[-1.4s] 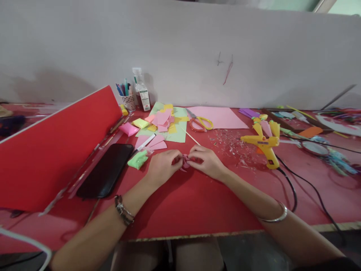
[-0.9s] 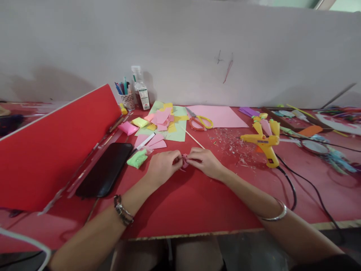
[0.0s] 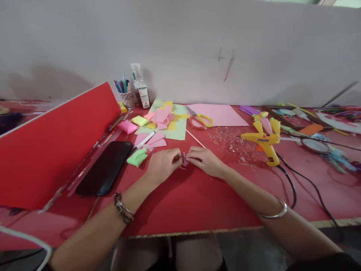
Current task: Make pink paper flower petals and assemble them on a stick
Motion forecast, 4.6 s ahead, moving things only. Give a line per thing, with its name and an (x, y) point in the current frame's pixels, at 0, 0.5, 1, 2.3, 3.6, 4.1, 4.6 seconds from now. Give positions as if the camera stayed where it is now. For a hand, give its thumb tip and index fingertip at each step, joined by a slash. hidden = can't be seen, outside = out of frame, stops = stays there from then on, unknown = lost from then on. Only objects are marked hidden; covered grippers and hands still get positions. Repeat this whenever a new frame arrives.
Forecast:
left hand: (180, 159)/(177, 163) (182, 159)/(179, 165) (181, 158)/(181, 161) (186, 156)/(183, 158) (180, 162)/(185, 145) (183, 168)/(181, 147) (182, 163)/(184, 144)
right hand: (186, 159)/(186, 166) (187, 157)/(187, 164) (187, 157)/(187, 162) (190, 156)/(188, 159) (192, 158)/(185, 157) (184, 168)/(180, 147) (182, 166)/(180, 152)

